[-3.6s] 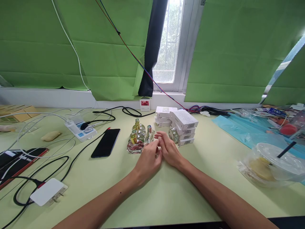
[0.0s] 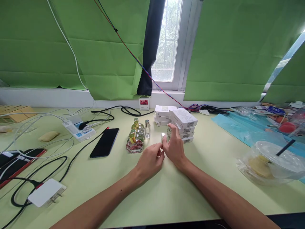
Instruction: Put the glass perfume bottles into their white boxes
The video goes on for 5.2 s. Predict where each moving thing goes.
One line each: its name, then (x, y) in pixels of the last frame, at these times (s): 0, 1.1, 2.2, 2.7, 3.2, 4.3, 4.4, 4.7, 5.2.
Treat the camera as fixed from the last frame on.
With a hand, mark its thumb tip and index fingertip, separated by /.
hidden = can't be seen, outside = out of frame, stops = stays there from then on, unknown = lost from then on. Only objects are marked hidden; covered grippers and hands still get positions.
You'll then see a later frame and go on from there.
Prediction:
round clear glass perfume bottle: (169, 132) (166, 133) (163, 134) (159, 136) (155, 141) stops
left hand: (161, 153)/(162, 156) (161, 152)/(161, 156) (162, 152)/(162, 156) (158, 147)/(159, 145) (158, 146)/(156, 133) stops
right hand: (166, 136)/(167, 126) (166, 138)/(165, 126) (164, 139)/(164, 125) (162, 140)/(159, 129) (159, 140)/(156, 132) (166, 137)/(162, 131) (167, 136)/(163, 131) (166, 137)/(165, 139) (164, 145)/(162, 141)

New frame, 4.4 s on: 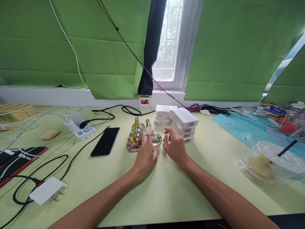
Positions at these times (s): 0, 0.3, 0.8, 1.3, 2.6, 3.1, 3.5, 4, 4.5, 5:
right hand: (167, 136)/(163, 131) (167, 137)/(165, 138) (165, 144)/(163, 141) (164, 144)/(162, 136) (158, 142)/(161, 133) (158, 139)/(158, 132) (167, 144)/(162, 134) (166, 141)/(162, 134) (165, 137)/(162, 133) (164, 135)/(161, 134)

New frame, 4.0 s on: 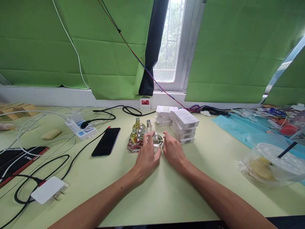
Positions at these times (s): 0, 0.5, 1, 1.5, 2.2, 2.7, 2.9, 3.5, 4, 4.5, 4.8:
right hand: (167, 142)/(162, 134) (166, 137)/(162, 134) (165, 136)/(162, 135) (167, 133)/(164, 131) (164, 138)/(160, 132) (163, 140)/(160, 132) (162, 140)/(159, 132) (161, 141)/(159, 132) (161, 141)/(160, 131) (161, 137)/(160, 133) (160, 136)/(158, 134)

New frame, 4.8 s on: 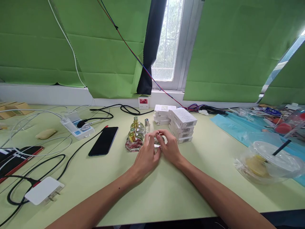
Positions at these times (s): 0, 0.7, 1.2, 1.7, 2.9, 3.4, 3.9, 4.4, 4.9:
left hand: (157, 147)/(159, 134) (160, 147)/(157, 133) (164, 152)/(166, 152) (165, 152)/(165, 153) (154, 140)/(157, 134) (155, 143)/(160, 134) (158, 143)/(157, 133) (159, 144)/(158, 137) (159, 145)/(158, 138)
right hand: (158, 135)/(155, 134) (158, 135)/(156, 135) (163, 132)/(161, 133) (162, 132)/(161, 133) (158, 136)/(156, 137) stops

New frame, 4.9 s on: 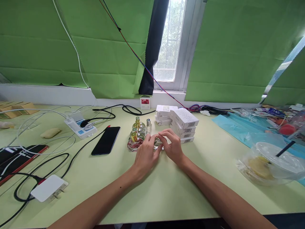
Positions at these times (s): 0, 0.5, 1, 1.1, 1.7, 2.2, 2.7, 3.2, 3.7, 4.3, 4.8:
left hand: (161, 144)/(160, 138) (161, 144)/(160, 137) (161, 144)/(160, 137) (161, 144)/(160, 137) (161, 144)/(160, 137) (161, 144)/(160, 138) (161, 144)/(160, 137) (161, 144)/(161, 138) (161, 144)/(160, 138) (154, 141)/(155, 130) (155, 145)/(159, 132)
right hand: (160, 136)/(157, 137) (161, 136)/(157, 139) (160, 135)/(158, 138) (161, 135)/(158, 138) (160, 135)/(158, 138) (161, 135)/(158, 137) (162, 135)/(159, 135) (161, 135)/(160, 136) (161, 136)/(160, 136) (164, 135)/(164, 132) (157, 143)/(158, 142)

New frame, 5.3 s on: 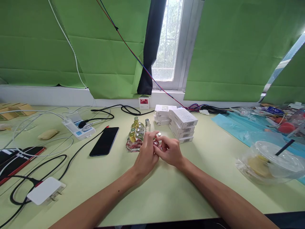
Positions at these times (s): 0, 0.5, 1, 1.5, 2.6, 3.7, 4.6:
silver perfume cap: (162, 146) (164, 138) (164, 130) (162, 132) (159, 133) stops
left hand: (153, 150)/(160, 135) (158, 144)/(157, 133) (159, 146)/(159, 136) stops
right hand: (154, 146)/(156, 145) (160, 139)/(161, 140) (168, 132)/(165, 126) (166, 133)/(161, 127) (161, 135)/(155, 129) (159, 137)/(157, 128) (160, 135)/(157, 132)

